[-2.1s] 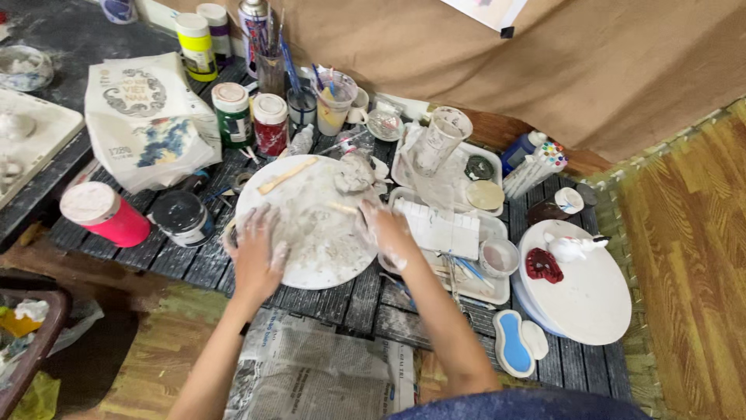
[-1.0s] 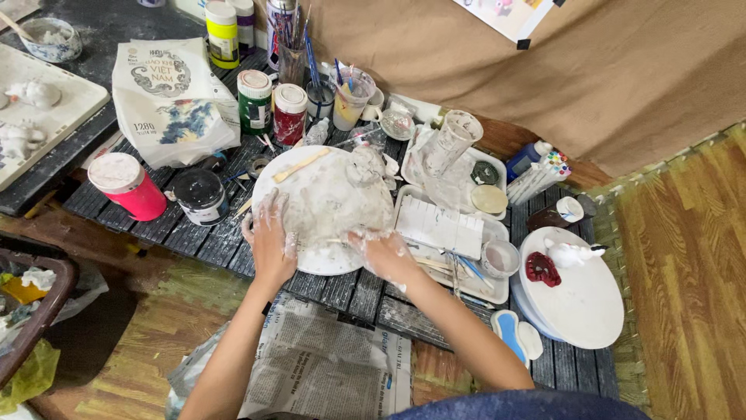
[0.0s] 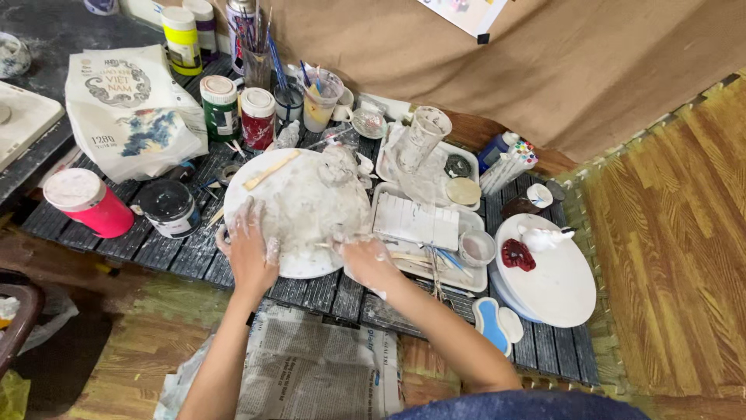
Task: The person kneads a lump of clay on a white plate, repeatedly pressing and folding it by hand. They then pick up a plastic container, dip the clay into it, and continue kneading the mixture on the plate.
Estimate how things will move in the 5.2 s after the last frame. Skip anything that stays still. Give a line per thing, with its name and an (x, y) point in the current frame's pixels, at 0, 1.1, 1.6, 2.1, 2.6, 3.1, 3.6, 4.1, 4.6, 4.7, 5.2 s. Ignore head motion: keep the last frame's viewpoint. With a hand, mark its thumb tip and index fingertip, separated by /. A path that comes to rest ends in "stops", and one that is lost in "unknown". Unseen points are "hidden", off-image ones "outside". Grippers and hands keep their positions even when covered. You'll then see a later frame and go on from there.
lump of grey clay: (337, 165) (337, 165) (337, 165) (337, 165) (337, 165) (337, 165) (337, 165) (337, 165) (361, 210) (363, 211) (367, 213)
wooden sculpting tool: (328, 245) (351, 255) hidden hidden hidden hidden hidden (382, 214) (376, 219) (374, 220) (374, 240)
left hand: (278, 235)/(258, 203) (281, 242)/(262, 205) (296, 247)/(266, 212) (306, 251)/(273, 216) (309, 263)/(282, 229) (289, 262)/(269, 229) (286, 257)/(262, 225) (275, 230)/(264, 197) (361, 242)/(345, 192) (365, 240)/(350, 194) (358, 236)/(347, 196)
right hand: (345, 252)/(339, 245) (364, 259)/(354, 249) (362, 231)/(357, 231) (378, 229)/(373, 220) (367, 242)/(356, 225) (324, 261)/(311, 249) (336, 259)/(328, 246) (379, 230)/(375, 202) (378, 233)/(380, 213) (373, 238)/(375, 218) (374, 260)/(376, 240)

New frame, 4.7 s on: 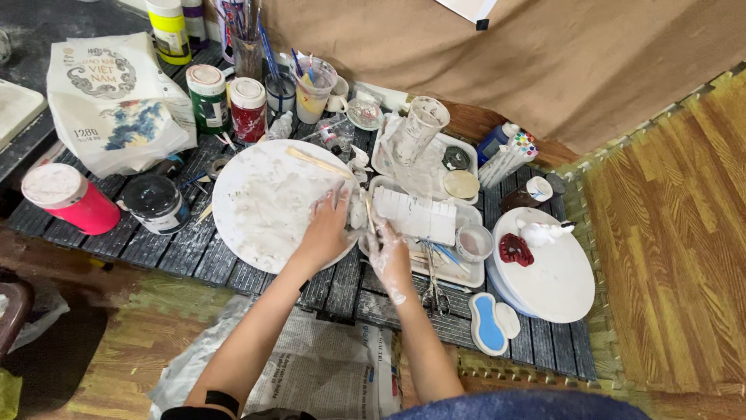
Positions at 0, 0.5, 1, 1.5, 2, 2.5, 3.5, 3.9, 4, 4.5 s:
lump of grey clay: (357, 209) (360, 212) (325, 160) stops
wooden sculpting tool: (369, 215) (370, 234) (375, 259) (353, 255) (345, 239) (342, 234) (284, 185) (310, 250) (305, 253) (344, 160)
left hand: (360, 234)/(345, 187) (353, 230)/(342, 189) (327, 238)/(312, 188) (277, 249)/(238, 212) (277, 253)/(247, 216) (250, 250)/(221, 217) (269, 253)/(232, 224) (275, 258)/(233, 228) (273, 259)/(232, 228) (300, 228)/(276, 189)
right hand: (369, 233)/(371, 213) (369, 255)/(372, 235) (377, 263)/(372, 245) (357, 261)/(354, 245) (359, 255)/(358, 243) (338, 236)/(343, 230) (296, 193)/(296, 186) (311, 253)/(307, 244) (321, 256)/(316, 250) (354, 175)/(348, 157)

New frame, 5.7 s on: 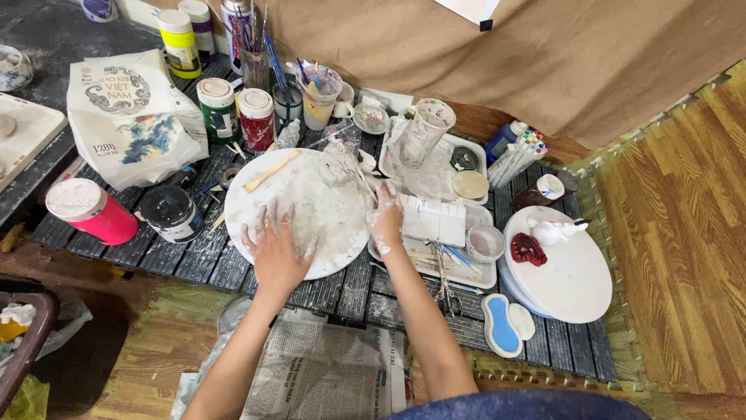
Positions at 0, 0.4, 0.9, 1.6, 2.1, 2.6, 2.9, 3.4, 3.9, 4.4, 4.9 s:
lump of grey clay: (338, 166) (338, 166) (338, 166) (345, 172) (334, 206) (340, 221) (343, 223) (337, 241) (339, 233) (336, 245) (342, 247)
wooden sculpting tool: (362, 177) (364, 214) (287, 208) (258, 197) stops
left hand: (316, 240)/(289, 207) (315, 241)/(291, 210) (288, 215)/(285, 214) (272, 213)/(257, 204) (330, 241)/(305, 202) (333, 261)/(298, 209) (337, 252)/(310, 199) (333, 259)/(315, 209) (327, 250)/(310, 210) (321, 255)/(310, 215) (312, 243)/(288, 198)
right hand: (368, 189)/(378, 172) (360, 219)/(364, 206) (318, 222)/(320, 202) (343, 191)/(361, 159) (335, 228)/(347, 198) (340, 260)/(352, 202) (328, 254)/(336, 194) (324, 247)/(334, 203) (326, 238)/(329, 205) (329, 259)/(342, 197) (340, 216)/(323, 208)

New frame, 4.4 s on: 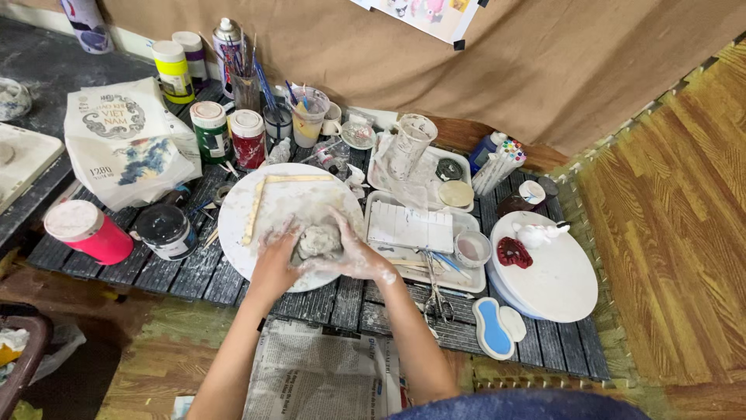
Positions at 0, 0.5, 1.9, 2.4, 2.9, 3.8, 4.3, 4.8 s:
lump of grey clay: (318, 241) (315, 241) (324, 234) (324, 246) (323, 247) (303, 235) (309, 247) (312, 244)
left hand: (312, 266)/(300, 227) (303, 253)/(278, 210) (320, 219)/(329, 210) (313, 216)/(314, 232) (308, 216)/(311, 235) (270, 225)/(284, 211) (259, 233)/(279, 220) (255, 235)/(283, 224)
right hand: (319, 268)/(330, 208) (329, 226)/(313, 219) (373, 215)/(369, 206) (357, 222)/(347, 220) (342, 222)/(331, 224) (298, 223)/(309, 198) (289, 248)/(308, 232) (295, 234)/(308, 226)

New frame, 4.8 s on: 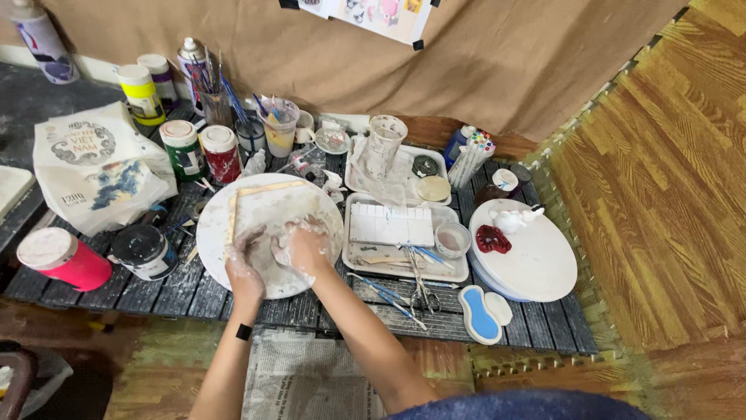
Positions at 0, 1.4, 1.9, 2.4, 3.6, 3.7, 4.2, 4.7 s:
clay-smeared plastic container: (382, 145) (382, 145) (382, 145) (383, 150) (285, 180) (280, 183) (289, 195) (289, 195)
left hand: (231, 244)/(260, 231) (228, 259)/(244, 237) (297, 268)/(272, 238) (299, 269)/(274, 235) (298, 269)/(276, 234) (298, 269)/(275, 234) (292, 267)/(272, 239) (272, 265)/(263, 247)
right hand: (273, 240)/(286, 230) (294, 221)/(304, 196) (363, 182)/(373, 163) (390, 154)/(393, 147) (306, 186)/(305, 174) (298, 195)/(296, 182) (294, 240)/(317, 209) (288, 266)/(303, 234)

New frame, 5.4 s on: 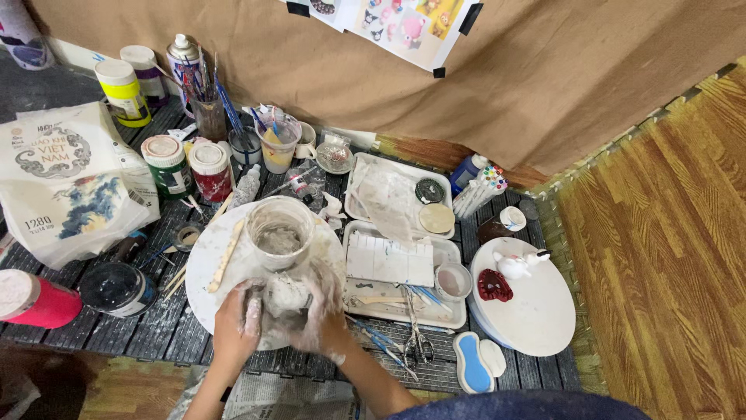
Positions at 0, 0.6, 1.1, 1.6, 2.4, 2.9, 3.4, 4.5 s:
lump of grey clay: (288, 293) (288, 293) (301, 297) (337, 287) (383, 194) (373, 201) stops
clay-smeared plastic container: (280, 234) (280, 234) (280, 234) (280, 234) (280, 234) (280, 234) (282, 248) (284, 285)
left hand: (254, 297)/(254, 281) (252, 307)/(257, 284) (271, 308)/(264, 286) (265, 302)/(259, 286) (273, 305)/(265, 288) (273, 307)/(257, 282) (272, 301)/(242, 273) (292, 296)/(268, 255)
right hand: (275, 320)/(304, 278) (276, 320)/(295, 271) (288, 319)/(308, 277) (333, 306)/(343, 270) (373, 207)/(394, 180) (365, 203)/(375, 181) (301, 276)/(304, 259) (326, 309)/(308, 275)

